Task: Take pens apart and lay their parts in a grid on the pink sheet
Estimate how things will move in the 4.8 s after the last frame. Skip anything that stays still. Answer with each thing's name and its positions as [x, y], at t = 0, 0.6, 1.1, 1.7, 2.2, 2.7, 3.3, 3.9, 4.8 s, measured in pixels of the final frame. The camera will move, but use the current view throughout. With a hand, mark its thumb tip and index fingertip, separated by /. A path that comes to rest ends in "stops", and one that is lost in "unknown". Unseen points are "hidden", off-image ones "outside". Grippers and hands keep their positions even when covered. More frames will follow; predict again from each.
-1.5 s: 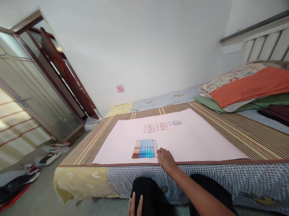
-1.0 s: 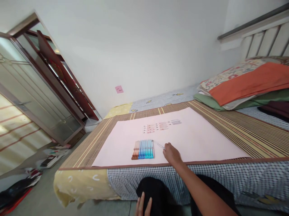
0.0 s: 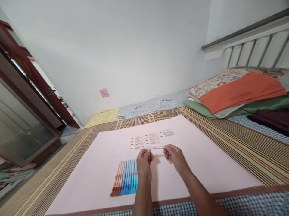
translucent lavender-grey pen (barrel): [156, 148] [160, 150] [161, 149] [161, 149] [161, 149] [161, 149] [162, 149] [155, 154] [157, 165]
left hand: [151, 149]/[149, 152] [156, 150]/[155, 148] [150, 146]/[154, 152] [155, 149]/[154, 147] [155, 148]/[155, 150] [152, 147]/[155, 154] [150, 147]/[151, 155] [144, 147]/[146, 152] [138, 147]/[142, 152]
right hand: [164, 144]/[165, 151] [159, 147]/[159, 151] [158, 147]/[159, 153] [159, 146]/[160, 151] [159, 146]/[159, 150] [159, 147]/[159, 149] [160, 147]/[161, 149] [159, 149]/[157, 150] [145, 163]/[150, 165]

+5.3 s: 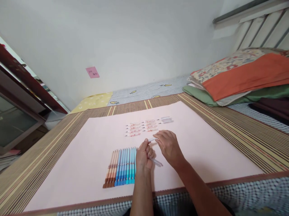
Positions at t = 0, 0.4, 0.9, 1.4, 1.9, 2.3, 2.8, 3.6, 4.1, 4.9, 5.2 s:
thin white pen refill with dark tip: [153, 140] [156, 140] [160, 138] [171, 126] [172, 121] [171, 122] [170, 123] [167, 126] stops
left hand: [147, 137]/[148, 144] [150, 139]/[145, 147] [152, 141]/[150, 140] [153, 139]/[151, 140] [154, 138]/[153, 140] stops
right hand: [158, 138]/[153, 136] [166, 138]/[163, 140] [160, 140]/[157, 137] [171, 132]/[168, 130] [174, 125]/[171, 124] [172, 124]/[171, 123] [173, 125]/[171, 123] [172, 125]/[170, 126] [171, 125]/[169, 127] [175, 125]/[175, 126] [173, 124]/[174, 125]

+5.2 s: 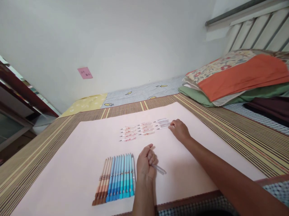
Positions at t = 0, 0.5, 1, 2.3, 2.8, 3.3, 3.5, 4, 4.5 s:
translucent lavender-grey pen (barrel): [159, 169] [160, 169] [160, 170] [160, 169] [161, 169] [160, 169] [160, 170] [154, 162] [154, 157]
left hand: [152, 145]/[152, 146] [152, 145]/[152, 146] [152, 144]/[152, 146] [153, 144]/[153, 145] [153, 145]/[153, 146] [153, 145]/[153, 146] [153, 145]/[153, 146] [136, 143]/[143, 143] [134, 144]/[144, 143]
right hand: [170, 127]/[171, 127] [169, 127]/[172, 127] [169, 126]/[171, 127] [169, 126]/[168, 129] [169, 126]/[167, 128] [169, 126]/[168, 129] [169, 126]/[168, 129] [158, 148]/[159, 147] [160, 156]/[159, 160]

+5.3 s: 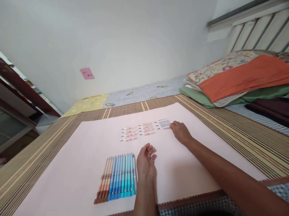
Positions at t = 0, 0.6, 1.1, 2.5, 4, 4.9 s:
left hand: [147, 145]/[149, 144] [147, 145]/[149, 144] [148, 145]/[149, 144] [148, 145]/[150, 144] outside outside
right hand: [172, 126]/[171, 129] [171, 128]/[170, 129] [171, 127]/[170, 129] [170, 128]/[171, 127] outside [140, 190]/[134, 183]

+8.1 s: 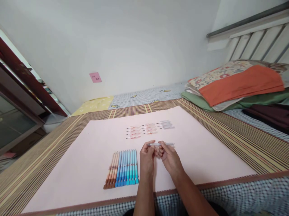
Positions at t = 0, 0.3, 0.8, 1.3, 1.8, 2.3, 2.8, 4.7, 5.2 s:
pale grey-white pen (barrel): [161, 145] [161, 144] [160, 144] [159, 145] [161, 142] [168, 141] [152, 151] hidden [155, 162]
thin white pen refill with dark tip: hidden hidden hidden hidden [151, 144] [153, 142] [151, 135] [160, 142] [159, 140]
left hand: [155, 143]/[154, 142] [149, 140]/[150, 148] [147, 140]/[149, 149] [146, 141]/[146, 146] [142, 140]/[142, 147] [137, 143]/[138, 148] [139, 144]/[140, 145] unknown
right hand: [161, 141]/[160, 144] [159, 142]/[158, 144] [159, 142]/[158, 143] [162, 140]/[157, 143] [164, 139]/[165, 143] [169, 137]/[168, 141] [149, 151]/[149, 151] [164, 143]/[162, 144] [164, 143]/[163, 145]

